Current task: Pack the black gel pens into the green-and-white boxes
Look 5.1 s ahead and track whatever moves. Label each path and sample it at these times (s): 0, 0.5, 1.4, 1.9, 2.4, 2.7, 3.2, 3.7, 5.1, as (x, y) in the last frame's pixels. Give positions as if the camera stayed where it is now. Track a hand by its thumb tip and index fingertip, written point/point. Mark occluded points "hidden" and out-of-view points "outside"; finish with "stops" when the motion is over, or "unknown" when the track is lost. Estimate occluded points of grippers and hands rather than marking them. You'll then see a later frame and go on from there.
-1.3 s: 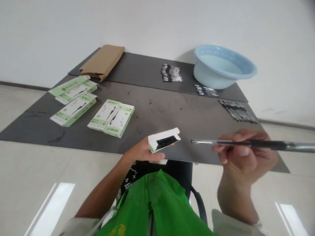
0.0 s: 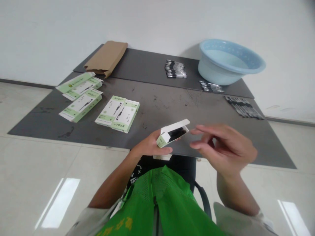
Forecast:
green-and-white pen box: (172, 134) (162, 136) (177, 166) (182, 174) (179, 182) (175, 185) (175, 201) (178, 225) (140, 122)
left hand: (173, 152)/(177, 136) (166, 153)/(172, 141) (180, 171)/(167, 135) (184, 180)/(172, 138) unknown
right hand: (187, 143)/(195, 129) (172, 142)/(178, 121) (175, 154)/(171, 146) (183, 162)/(180, 153) (186, 155)/(184, 146) (182, 158)/(176, 152) (181, 167)/(174, 159) (186, 187)/(176, 177) (141, 124)/(147, 117)

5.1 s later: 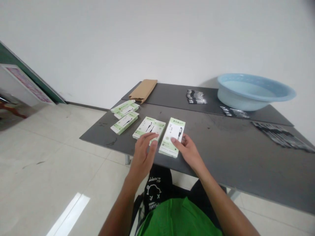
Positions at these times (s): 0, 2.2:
green-and-white pen box: (173, 136) (160, 128)
green-and-white pen box: (125, 122) (145, 120)
left hand: (155, 142)/(158, 136) (152, 134)/(142, 116)
right hand: (172, 139)/(174, 135) (266, 138)/(270, 134)

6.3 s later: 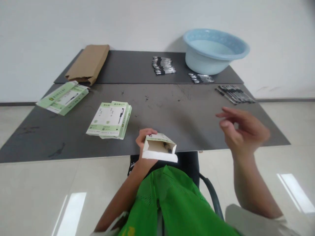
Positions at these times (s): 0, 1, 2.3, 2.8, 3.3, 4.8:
green-and-white pen box: (160, 146) (154, 142) (165, 148) (158, 145) (156, 144) (164, 144)
black gel pen: (168, 148) (163, 143) hidden hidden hidden hidden
black gel pen: hidden (224, 94) (166, 150) hidden hidden hidden
black gel pen: hidden hidden hidden hidden (227, 92) (208, 145)
right hand: (219, 120)/(221, 107) (223, 93)/(225, 95) (180, 159)/(171, 149) (231, 104)/(238, 95) (225, 96)/(229, 92) (182, 147)/(180, 146)

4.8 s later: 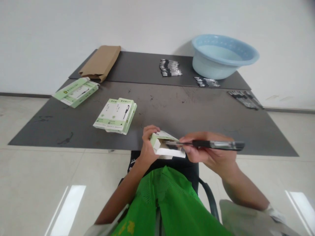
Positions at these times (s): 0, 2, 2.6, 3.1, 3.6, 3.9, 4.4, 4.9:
green-and-white pen box: (165, 143) (155, 141) (161, 142) (166, 144) (165, 144) (164, 145) (164, 145) (160, 143)
black gel pen: hidden (233, 98) (236, 96) (219, 137) (201, 155) (181, 154) (165, 145) hidden
right hand: (181, 144)/(180, 143) (236, 102)/(239, 99) (232, 99)/(234, 100) (190, 142)/(190, 137) (182, 152)/(178, 150) (178, 147)/(168, 147) (172, 151)/(163, 140) (235, 112)/(241, 103)

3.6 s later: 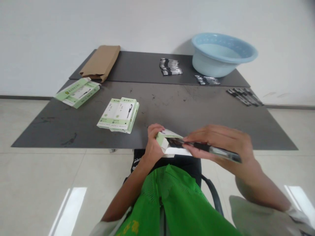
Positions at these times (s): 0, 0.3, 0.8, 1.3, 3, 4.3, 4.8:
black gel pen: (209, 149) (188, 149) (172, 140) hidden hidden hidden hidden
black gel pen: hidden hidden hidden hidden (236, 138) (184, 146) (177, 143)
left hand: (171, 140)/(160, 132) (173, 141)/(161, 131) (169, 137)/(160, 131) (174, 138)/(158, 129) (172, 139)/(160, 130) (176, 144)/(163, 130) (169, 137)/(162, 129)
right hand: (189, 147)/(186, 145) (185, 143)/(175, 142) (180, 146)/(171, 136) (236, 108)/(241, 100) (197, 143)/(198, 137) (184, 142)/(175, 139) (181, 142)/(175, 135)

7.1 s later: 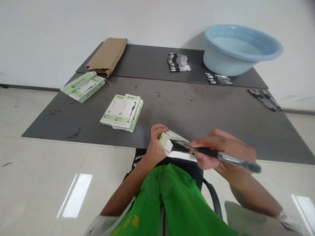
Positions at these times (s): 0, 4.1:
green-and-white pen box: (172, 143) (182, 140)
left hand: (175, 141)/(165, 132) (182, 136)/(175, 128)
right hand: (193, 151)/(192, 147) (209, 148)/(208, 145)

